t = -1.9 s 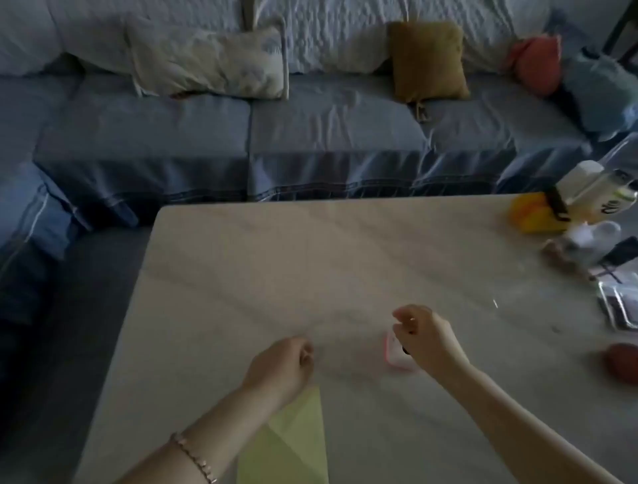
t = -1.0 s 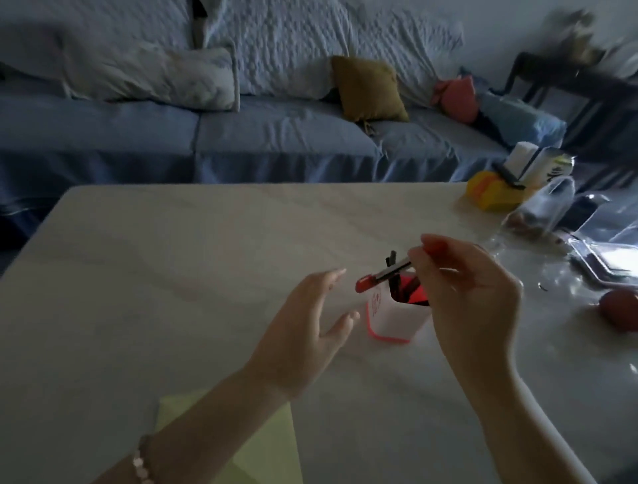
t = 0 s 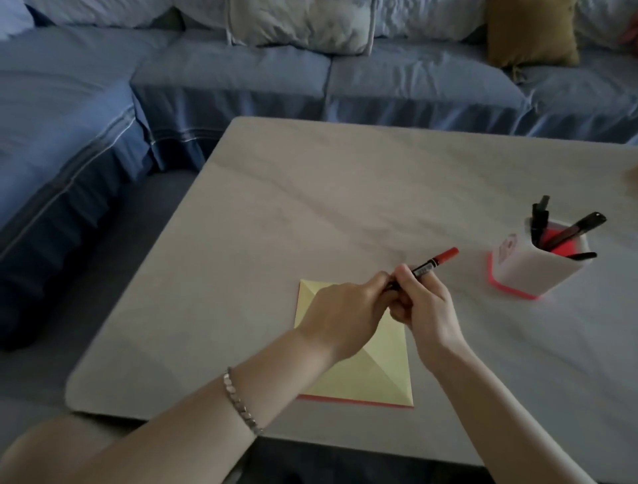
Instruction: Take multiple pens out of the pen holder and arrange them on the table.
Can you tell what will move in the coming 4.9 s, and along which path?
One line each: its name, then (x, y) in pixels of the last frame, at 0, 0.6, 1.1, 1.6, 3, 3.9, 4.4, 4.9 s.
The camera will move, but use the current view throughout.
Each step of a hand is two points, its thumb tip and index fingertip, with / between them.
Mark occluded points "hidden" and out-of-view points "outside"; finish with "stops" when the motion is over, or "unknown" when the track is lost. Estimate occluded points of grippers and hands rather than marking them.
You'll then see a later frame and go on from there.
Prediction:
red twin-tip marker: (417, 272) (277, 249) (283, 263) stops
red marker cap: hidden (245, 262) (267, 274) stops
thin black marker: hidden hidden hidden hidden (411, 245) (306, 244) stops
black marker cap: hidden hidden hidden hidden hidden (278, 237) (289, 246) (298, 254)
left hand: (398, 281)/(392, 278) (243, 259)/(246, 250) (267, 279)/(259, 279) (425, 242)/(423, 247) (388, 262)/(386, 270) (281, 233)/(280, 230) (311, 237)/(307, 236) (412, 247)/(414, 253)
right hand: (395, 266)/(402, 284) (273, 254)/(280, 258) (339, 270)/(339, 266) (569, 223)/(570, 218) (384, 242)/(380, 257) (303, 242)/(309, 242) (402, 259)/(394, 250) (559, 216)/(563, 216)

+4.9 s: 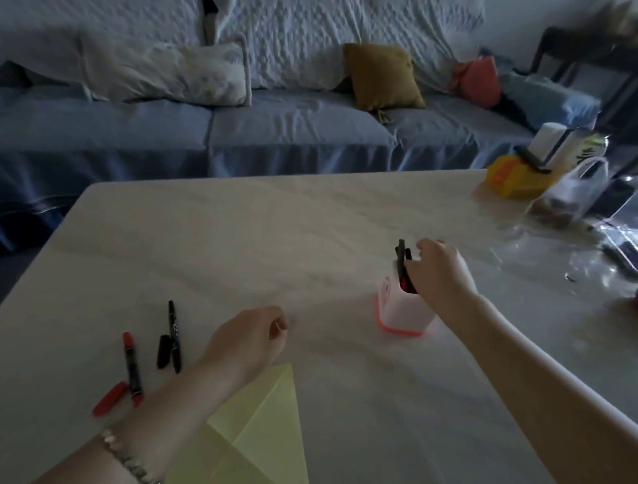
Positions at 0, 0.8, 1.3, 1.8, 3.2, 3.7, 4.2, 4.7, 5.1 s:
thin black marker: hidden (287, 309) (228, 311) (203, 333) (215, 318) stops
black marker cap: hidden hidden hidden (153, 344) (211, 340) stops
gray pen: (401, 255) (401, 255) (401, 255) (401, 255) (404, 245) (303, 299) (279, 307) (253, 316) (254, 306)
left hand: (286, 320)/(289, 325) (274, 325)/(282, 345) (183, 344)/(195, 353) (164, 340)/(168, 327) (288, 323)/(296, 321) (287, 326)/(302, 318) (243, 341)/(238, 319) (206, 329)/(208, 328) (253, 316)/(253, 325)
right hand: (414, 257)/(419, 255) (280, 303)/(275, 303) (244, 298)/(235, 304) (203, 321)/(220, 320) (403, 235)/(406, 233) (287, 297)/(281, 301) (280, 301)/(272, 310) (256, 314)/(269, 320) (320, 322)/(322, 310)

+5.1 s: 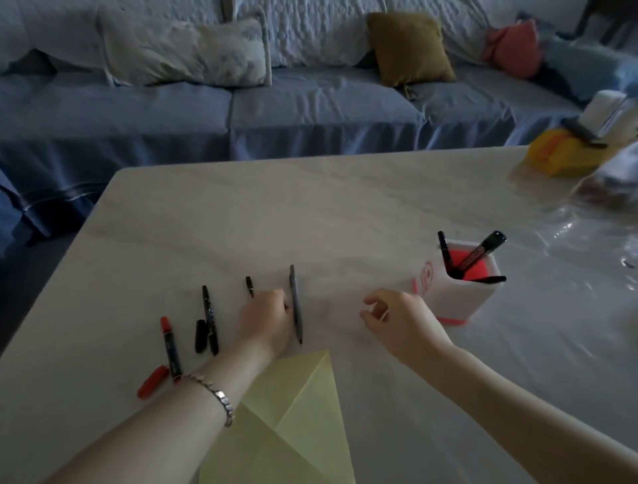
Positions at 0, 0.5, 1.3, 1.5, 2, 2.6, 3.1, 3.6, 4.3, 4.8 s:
thin black marker: (445, 251) (440, 239) (346, 292) (344, 297) (341, 293) (332, 303) stops
black marker cap: hidden hidden hidden hidden hidden (303, 309) hidden hidden hidden (313, 321)
thick black marker: (480, 252) (480, 252) (480, 252) (480, 252) (480, 252) (480, 252) (480, 252) (454, 247) (338, 307) (354, 312)
left hand: (287, 302)/(286, 311) (296, 290)/(303, 284) (323, 316)/(329, 332) (325, 323)/(323, 339) (286, 319)/(288, 332) (306, 305)/(305, 295) (318, 299)/(316, 295) (384, 299)/(362, 257) (324, 331)/(321, 346) (319, 339)/(309, 350)
right hand: (358, 309)/(359, 297) (439, 240)/(443, 251) (320, 298)/(312, 307) (318, 305)/(310, 319) (330, 289)/(324, 298) (335, 301)/(346, 303) (490, 241)/(510, 220) (444, 237)/(448, 225) (320, 308)/(331, 336) (343, 305)/(350, 328)

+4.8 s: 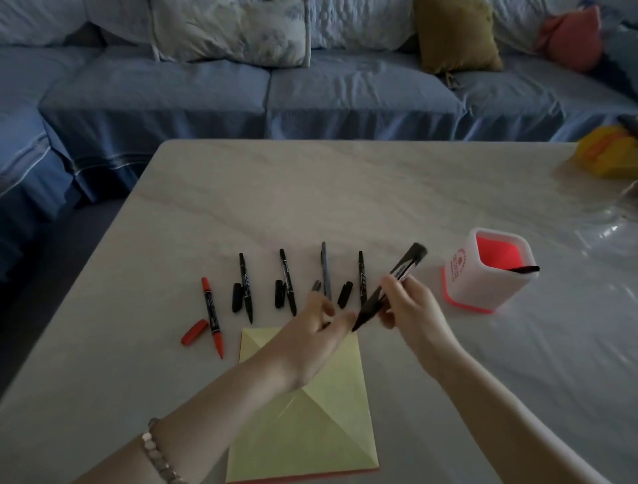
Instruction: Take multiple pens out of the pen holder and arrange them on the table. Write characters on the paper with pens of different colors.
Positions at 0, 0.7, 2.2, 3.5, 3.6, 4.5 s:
thick black marker: (390, 285) (430, 302) stops
thin black marker: (524, 269) (524, 269) (399, 311) (366, 368) (363, 375) (360, 383)
creased yellow paper with red backing: (302, 392) (302, 392) (302, 392) (302, 392) (306, 390) (341, 402)
left hand: (355, 306)/(344, 315) (390, 293)/(380, 291) (368, 327)/(364, 327) (242, 380)/(237, 350) (263, 384)/(246, 349) (293, 375)/(284, 339)
right hand: (378, 278)/(384, 299) (432, 278)/(444, 273) (363, 307)/(371, 337) (341, 356)/(330, 349) (336, 382)/(339, 355) (329, 392)/(340, 358)

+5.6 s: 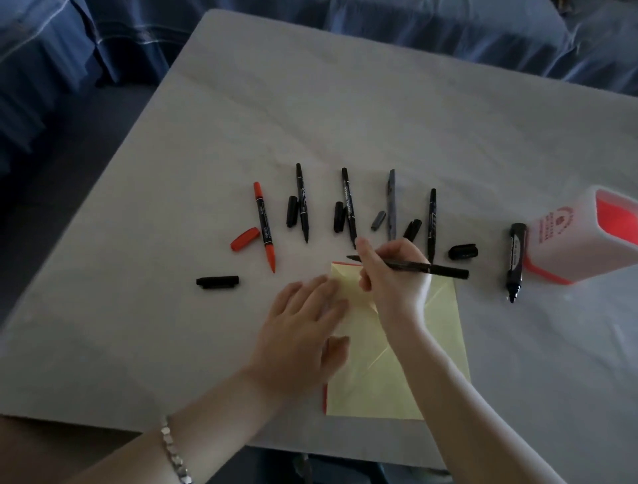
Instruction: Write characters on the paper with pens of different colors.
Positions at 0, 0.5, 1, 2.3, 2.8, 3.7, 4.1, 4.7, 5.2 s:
red twin-tip marker: (264, 226) (264, 226) (264, 226) (264, 226) (264, 226) (264, 226) (258, 218) (377, 200) (430, 279)
thin black marker: (409, 265) (396, 273) (393, 272) (389, 271) (417, 263) (210, 245) (221, 256) stops
left hand: (344, 338)/(341, 310) (341, 335)/(341, 296) (341, 334)/(341, 295) (341, 334)/(342, 292) (338, 331)/(340, 294) (194, 292)/(181, 270) (197, 291)/(181, 268) (205, 285)/(178, 243) (354, 327)/(353, 298)
right hand: (360, 237)/(372, 257) (356, 255)/(365, 274) (356, 253)/(363, 273) (351, 259)/(360, 277) (372, 236)/(382, 250) (216, 268)/(231, 261) (251, 224)/(266, 237) (348, 234)/(342, 249) (379, 250)/(380, 257)

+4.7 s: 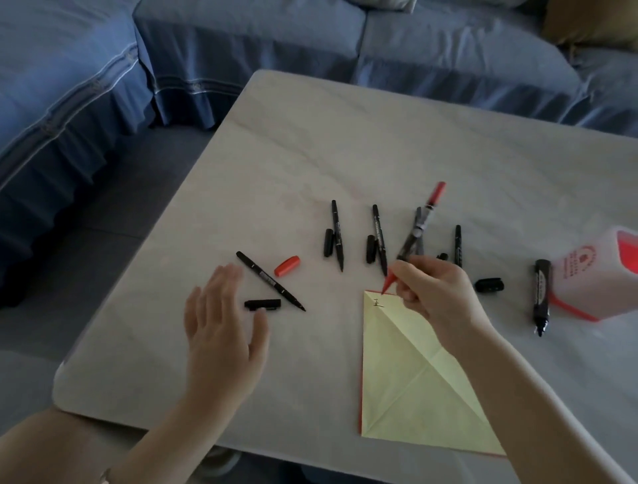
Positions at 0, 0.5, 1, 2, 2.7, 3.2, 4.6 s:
red twin-tip marker: (415, 236) (467, 311) (445, 302) (445, 302) (440, 302) (482, 297) (303, 254)
left hand: (261, 306)/(238, 267) (391, 354)/(388, 326) (391, 354)/(388, 329) (390, 351)/(387, 329) (389, 353)/(389, 326) (388, 356)/(384, 327) (386, 362)/(385, 332)
right hand: (389, 266)/(385, 279) (416, 281)/(417, 287) (402, 281)/(404, 300) (403, 287)/(406, 304) (397, 287)/(404, 306) (437, 267)/(440, 287) (327, 225)/(346, 234)

